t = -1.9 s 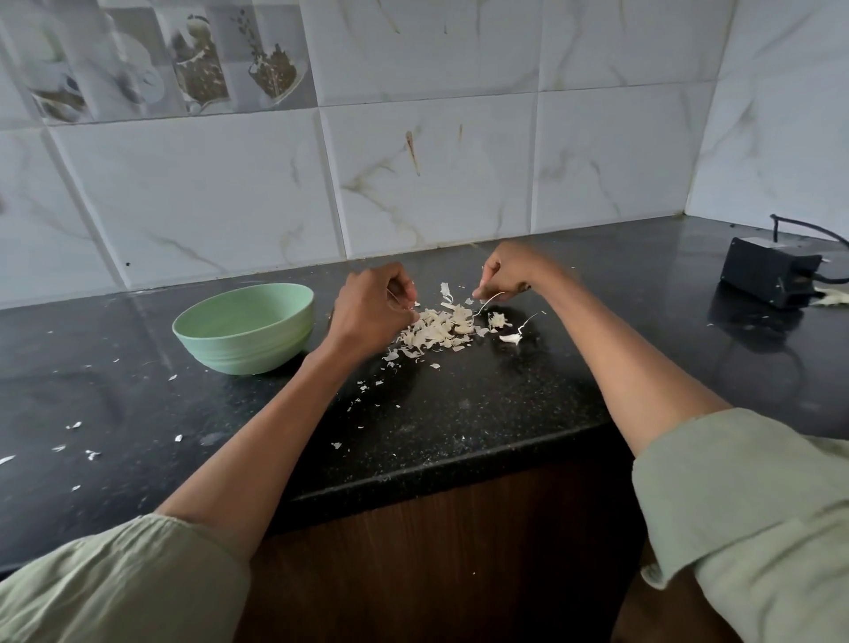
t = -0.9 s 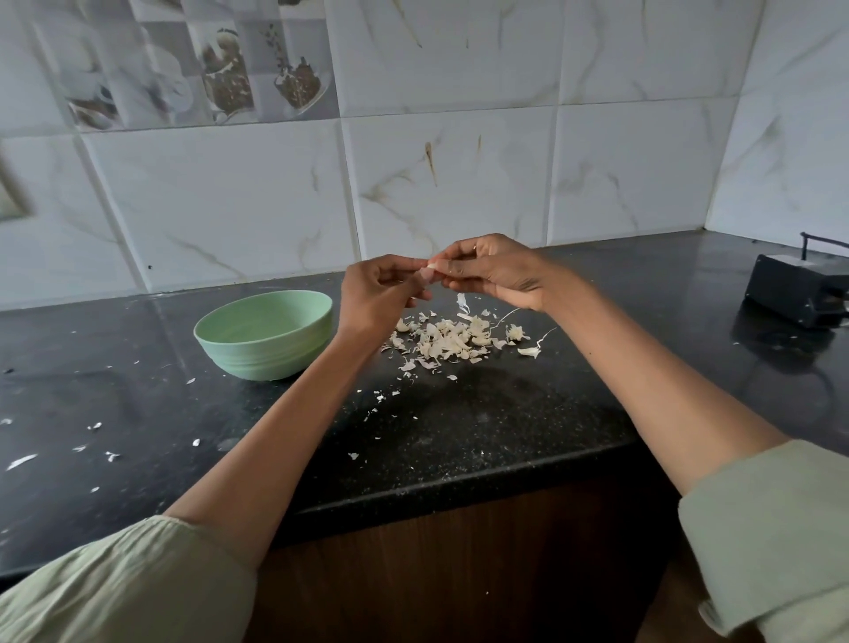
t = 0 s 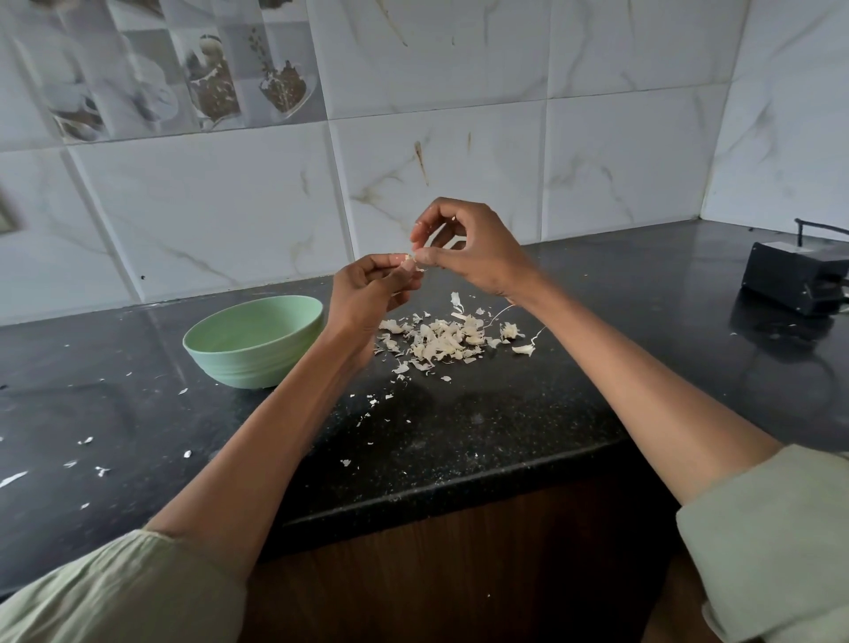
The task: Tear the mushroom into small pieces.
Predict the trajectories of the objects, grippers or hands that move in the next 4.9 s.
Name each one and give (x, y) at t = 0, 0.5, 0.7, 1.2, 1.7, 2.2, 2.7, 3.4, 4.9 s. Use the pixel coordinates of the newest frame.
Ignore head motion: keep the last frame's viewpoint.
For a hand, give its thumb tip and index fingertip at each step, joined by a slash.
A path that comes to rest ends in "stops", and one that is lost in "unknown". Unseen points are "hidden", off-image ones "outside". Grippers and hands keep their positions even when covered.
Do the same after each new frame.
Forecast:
left hand: (412, 265)/(407, 268) (409, 273)/(416, 277) (410, 274)/(418, 279) (410, 281)/(419, 281) (403, 280)/(407, 270) (411, 277)/(413, 273) (413, 265)/(413, 266) (411, 263)/(405, 258) (424, 270)/(421, 269)
right hand: (415, 259)/(422, 244) (420, 264)/(421, 252) (420, 265)/(424, 254) (434, 259)/(427, 259) (416, 256)/(421, 249) (419, 264)/(422, 252) (417, 257)/(423, 244) (421, 261)/(423, 254) (423, 276)/(430, 272)

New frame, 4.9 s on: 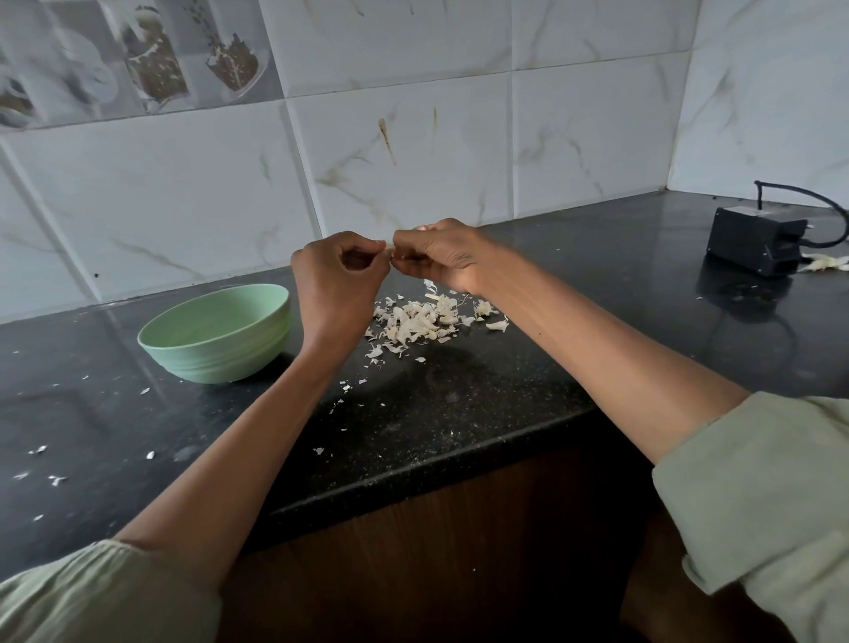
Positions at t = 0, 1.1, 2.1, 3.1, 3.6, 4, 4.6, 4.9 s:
small pale garlic clove: (390, 251) (381, 243) (388, 246) (374, 244) (379, 246) (380, 243) stops
left hand: (392, 249)/(389, 248) (377, 245)/(371, 245) (392, 246)/(380, 248) (365, 245)/(365, 245) (375, 249)/(373, 249) (372, 244)/(371, 242) (370, 247)/(371, 240) (373, 247)/(375, 236)
right hand: (392, 256)/(398, 251) (389, 244)/(387, 242) (392, 250)/(398, 245) (381, 247)/(385, 246) (387, 253)/(391, 254) (380, 248)/(393, 250) (390, 235)/(390, 242) (395, 246)/(394, 253)

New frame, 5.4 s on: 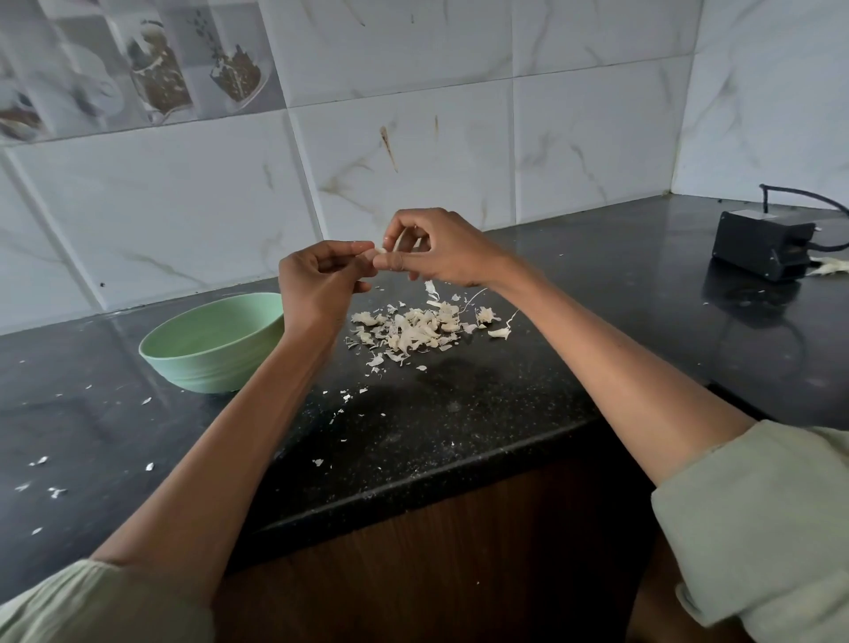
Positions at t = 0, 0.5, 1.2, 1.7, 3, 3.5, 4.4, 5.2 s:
small pale garlic clove: (374, 253) (376, 251) (367, 255) hidden (380, 230) (371, 248) (372, 253) (375, 244)
left hand: (374, 253)/(367, 251) (361, 261)/(371, 268) (352, 259)/(361, 269) (343, 251)/(354, 277) (382, 263)/(378, 261) (368, 250)/(370, 256) (368, 251)/(368, 265) (361, 249)/(368, 255)
right hand: (375, 264)/(393, 255) (373, 258)/(391, 266) (372, 244)/(383, 277) (363, 240)/(365, 269) (385, 239)/(381, 229) (376, 254)/(379, 242) (374, 255)/(377, 250) (381, 245)/(382, 234)

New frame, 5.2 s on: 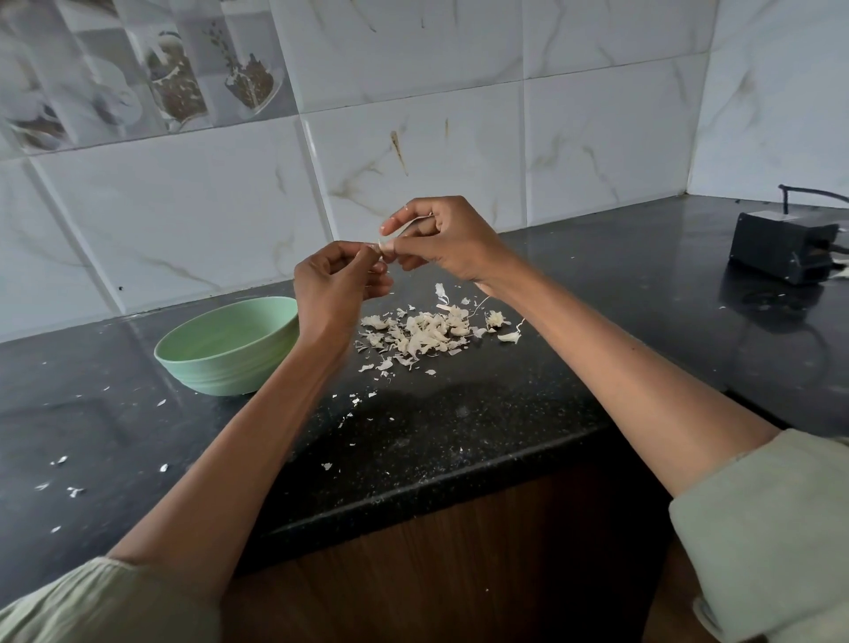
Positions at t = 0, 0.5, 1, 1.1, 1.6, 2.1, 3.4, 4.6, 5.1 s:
left hand: (371, 254)/(377, 259) (376, 250)/(382, 256) (380, 260)/(383, 268) (379, 260)/(383, 268) (377, 248)/(385, 257) (367, 253)/(375, 280) (393, 248)/(399, 260) (385, 242)/(381, 246) (378, 246)/(383, 250)
right hand: (390, 249)/(391, 238) (392, 251)/(395, 244) (391, 260)/(395, 258) (391, 264)/(394, 261) (397, 249)/(396, 244) (377, 256)/(392, 256) (402, 245)/(399, 231) (398, 248)/(392, 237) (393, 250)/(393, 238)

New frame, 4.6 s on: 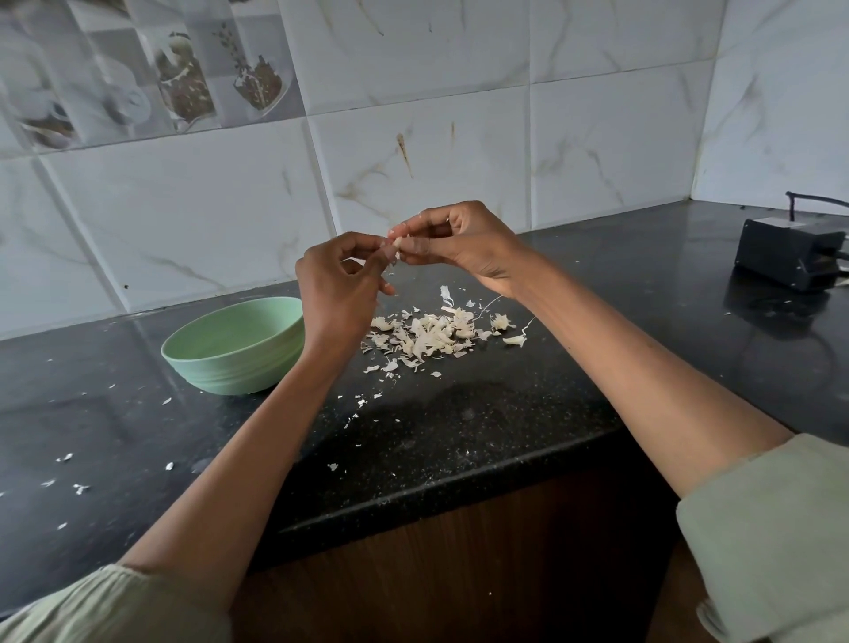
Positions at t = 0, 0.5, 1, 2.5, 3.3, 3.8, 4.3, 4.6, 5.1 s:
small pale garlic clove: (398, 245) (393, 247) (394, 247) (391, 238) (402, 236) (389, 243) (387, 243) (385, 253) (380, 257)
left hand: (393, 244)/(388, 248) (385, 247)/(390, 252) (381, 243)/(386, 252) (374, 246)/(382, 254) (399, 261)/(393, 259) (381, 235)/(387, 265) (381, 230)/(386, 271) (372, 243)/(371, 279) (366, 243)/(381, 278)
right hand: (405, 250)/(398, 239) (400, 251)/(399, 240) (400, 253)/(398, 238) (407, 239)/(398, 233) (413, 235)/(405, 235) (396, 244)/(393, 245) (396, 243)/(390, 245) (392, 251)/(388, 265) (388, 256)/(387, 259)

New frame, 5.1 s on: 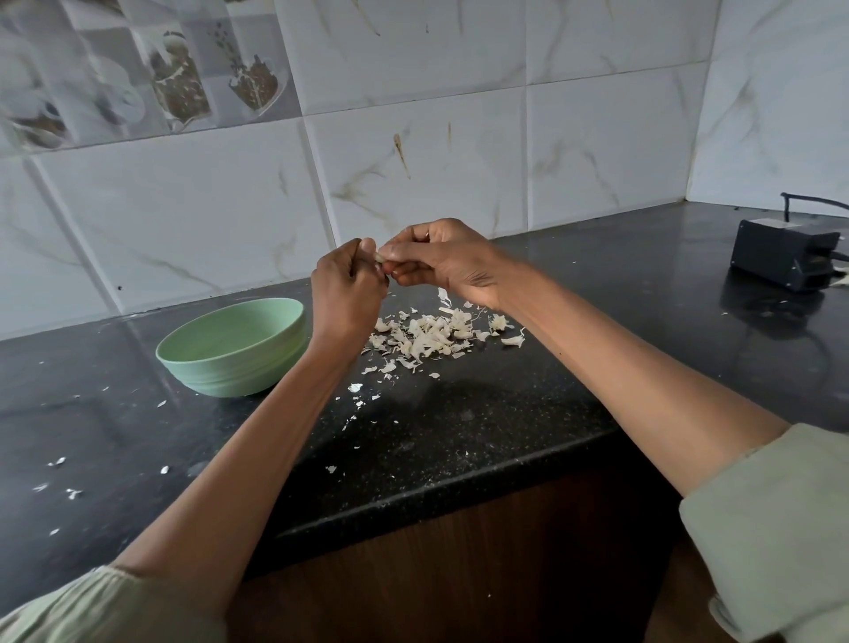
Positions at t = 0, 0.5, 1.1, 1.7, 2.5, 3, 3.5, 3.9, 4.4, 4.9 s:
small pale garlic clove: (378, 257) (388, 256) (388, 254) (390, 242) (413, 229) (400, 253) hidden hidden hidden hidden
left hand: (364, 244)/(379, 279) (370, 249)/(391, 281) (378, 262)/(392, 270) (383, 247)/(386, 255) (431, 292)/(413, 289) (380, 291)/(406, 287) (193, 300)/(225, 294) (361, 264)/(358, 276) (391, 273)/(384, 306) (405, 314)/(411, 317)
right hand: (386, 257)/(384, 260) (392, 258)/(397, 252) (396, 256)/(402, 247) (399, 246)/(402, 236) (419, 229)/(421, 227) (409, 257)/(407, 254) (274, 292)/(258, 293) (382, 266)/(391, 278) (425, 309)/(422, 303) (429, 322)/(423, 313)

